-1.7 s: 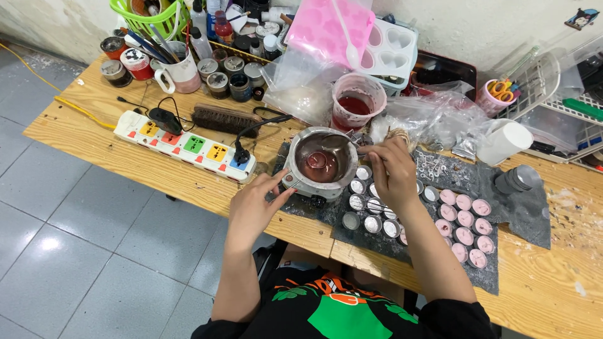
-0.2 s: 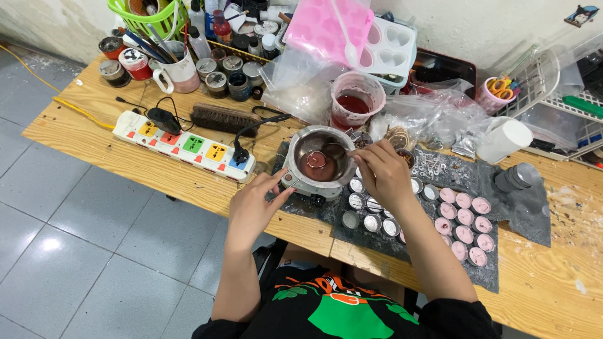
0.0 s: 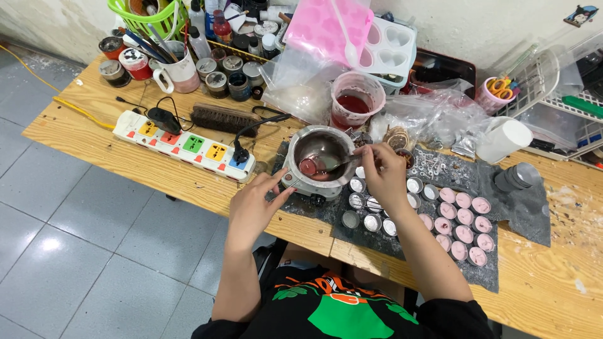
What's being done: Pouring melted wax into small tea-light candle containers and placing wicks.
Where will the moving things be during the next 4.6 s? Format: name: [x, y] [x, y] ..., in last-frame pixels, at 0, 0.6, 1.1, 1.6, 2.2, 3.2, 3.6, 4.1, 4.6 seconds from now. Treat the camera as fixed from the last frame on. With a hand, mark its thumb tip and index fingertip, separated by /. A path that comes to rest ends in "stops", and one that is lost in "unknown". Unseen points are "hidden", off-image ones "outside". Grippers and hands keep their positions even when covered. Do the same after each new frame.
metal spoon: [339, 164] [347, 153] [345, 160] [346, 160] [349, 162] stops
metal tweezers: [375, 204] [375, 204] [375, 204] [375, 204] [375, 204] [386, 199] [347, 167] [337, 163] [339, 158]
aluminium tea-light cup: [308, 167] [314, 169] [321, 159] [315, 164] [313, 171] [313, 170] [314, 169] [318, 160] [321, 151]
pink wax disc with wick: [308, 167] [314, 169] [321, 159] [315, 164] [313, 171] [313, 170] [314, 169] [318, 160] [320, 151]
right hand: [363, 150]/[357, 152] [368, 151]/[361, 152] [348, 168]/[345, 161] [352, 165]/[349, 161] [362, 154]/[354, 153] [388, 209]/[389, 199] [355, 176]/[352, 163] [345, 164]/[347, 161] [350, 156]/[353, 153]

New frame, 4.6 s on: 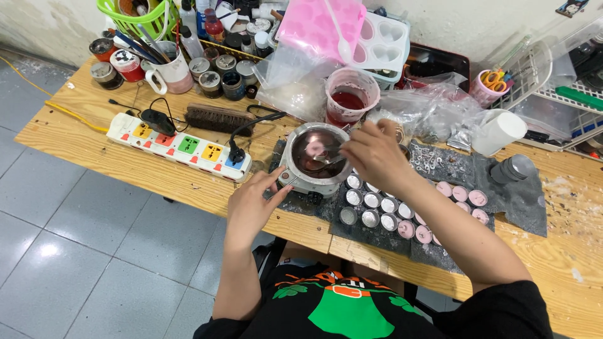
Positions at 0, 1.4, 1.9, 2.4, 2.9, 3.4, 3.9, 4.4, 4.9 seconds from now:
metal tweezers: [333, 153] [368, 139] [366, 143] [371, 142] [355, 165] [392, 172] [481, 207] [472, 205] [426, 190]
aluminium tea-light cup: [316, 148] [337, 141] [335, 141] [339, 135] [325, 152] [354, 156] [437, 195] [432, 200] hidden
pink wax disc with wick: [315, 148] [305, 161] stops
right hand: [344, 152]/[348, 149] [381, 142]/[377, 143] [380, 149]/[376, 149] [383, 146]/[379, 146] [361, 172]/[362, 167] [397, 180]/[391, 179] [460, 215]/[464, 212] [451, 214]/[453, 211] [394, 196]/[397, 191]

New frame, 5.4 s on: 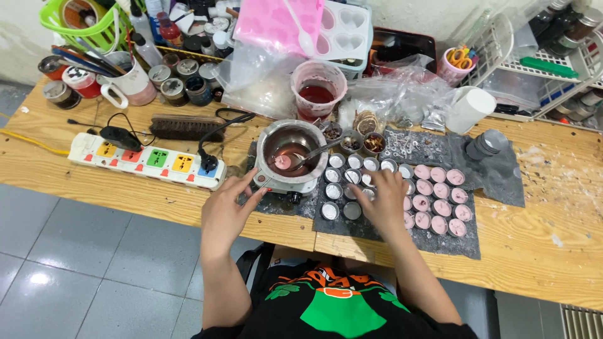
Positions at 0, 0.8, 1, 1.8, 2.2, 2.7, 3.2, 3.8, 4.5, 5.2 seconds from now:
metal spoon: [314, 153] [310, 145] [317, 151] [321, 138] [313, 158] [324, 133] [309, 149] [312, 143] [321, 136] [309, 156]
pink wax disc with wick: [283, 162] [288, 162] [286, 158] [291, 159] [289, 157] [296, 158] [289, 164] [285, 159] [291, 157] hidden
right hand: [352, 187]/[365, 175] [326, 145]/[324, 143] [333, 138]/[330, 139] [342, 137]/[337, 137] [333, 138]/[327, 141] [351, 129]/[345, 129] [320, 150]/[318, 148] [323, 148]/[321, 147] [343, 138]/[340, 138] [322, 162]/[320, 157]

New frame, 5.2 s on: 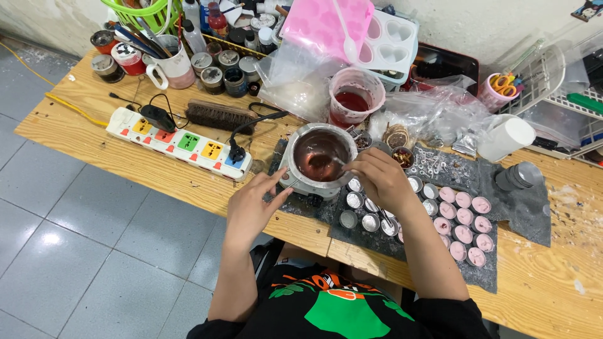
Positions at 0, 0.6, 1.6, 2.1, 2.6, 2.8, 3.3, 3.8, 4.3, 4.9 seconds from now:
metal spoon: [338, 162] [352, 148] [343, 153] [347, 149] [340, 158] [337, 163] [345, 167] [347, 177] [348, 177] [356, 166]
right hand: [351, 170]/[349, 165] [367, 156]/[365, 154] [354, 155]/[352, 153] [358, 152]/[357, 151] [359, 153]/[354, 154] [363, 150]/[355, 153] [381, 156]/[370, 158] [376, 187]/[371, 186] [378, 191]/[372, 190] [403, 161]/[388, 163]

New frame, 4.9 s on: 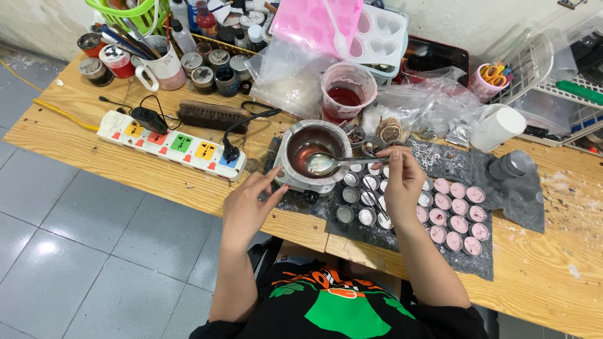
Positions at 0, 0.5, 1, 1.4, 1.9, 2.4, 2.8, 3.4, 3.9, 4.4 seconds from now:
metal spoon: [349, 161] [491, 162] [479, 168] [476, 156] [336, 160] [343, 158] stops
metal tweezers: [376, 200] [376, 200] [376, 200] [376, 200] [376, 200] [370, 191] [415, 180] [461, 188] [464, 201] [473, 199]
pink wax disc with wick: [421, 215] [421, 215] [421, 215] [421, 215] [421, 215] [421, 215] [421, 215] [421, 215] [421, 215] [425, 200]
right hand: [394, 154]/[380, 156] [541, 178]/[523, 174] [485, 173]/[481, 172] [508, 178]/[495, 170] [358, 150]/[352, 142] [371, 202]/[385, 197] [409, 186]/[411, 187] [457, 183]/[463, 181] [457, 198]/[466, 194] [471, 195]/[479, 191]

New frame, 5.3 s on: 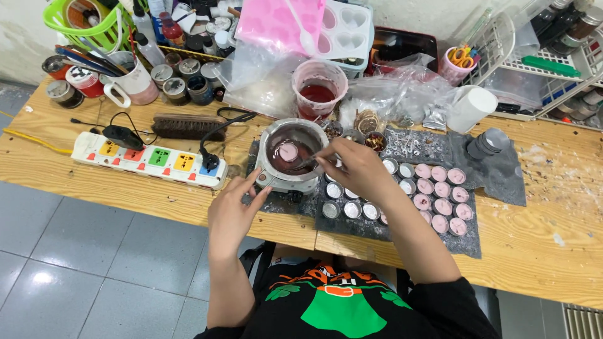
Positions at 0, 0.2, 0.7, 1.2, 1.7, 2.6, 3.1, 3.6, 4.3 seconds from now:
metal spoon: [312, 158] [312, 158] [312, 158] [312, 158] [317, 148] [323, 148] [318, 148] [314, 158] [311, 158]
metal tweezers: [320, 164] [345, 174] [373, 186] [371, 210] stops
pink wax disc with wick: [288, 152] [288, 152] [288, 152] [288, 152] [285, 159] [295, 157] [295, 163] [293, 169] [290, 166]
right hand: [319, 162]/[323, 156] [351, 182]/[356, 176] [369, 194]/[379, 196] [351, 166]/[357, 149] [330, 143]/[323, 142] [355, 130]/[345, 134] [332, 151]/[329, 148] [329, 161]/[326, 158] [328, 171]/[320, 164]

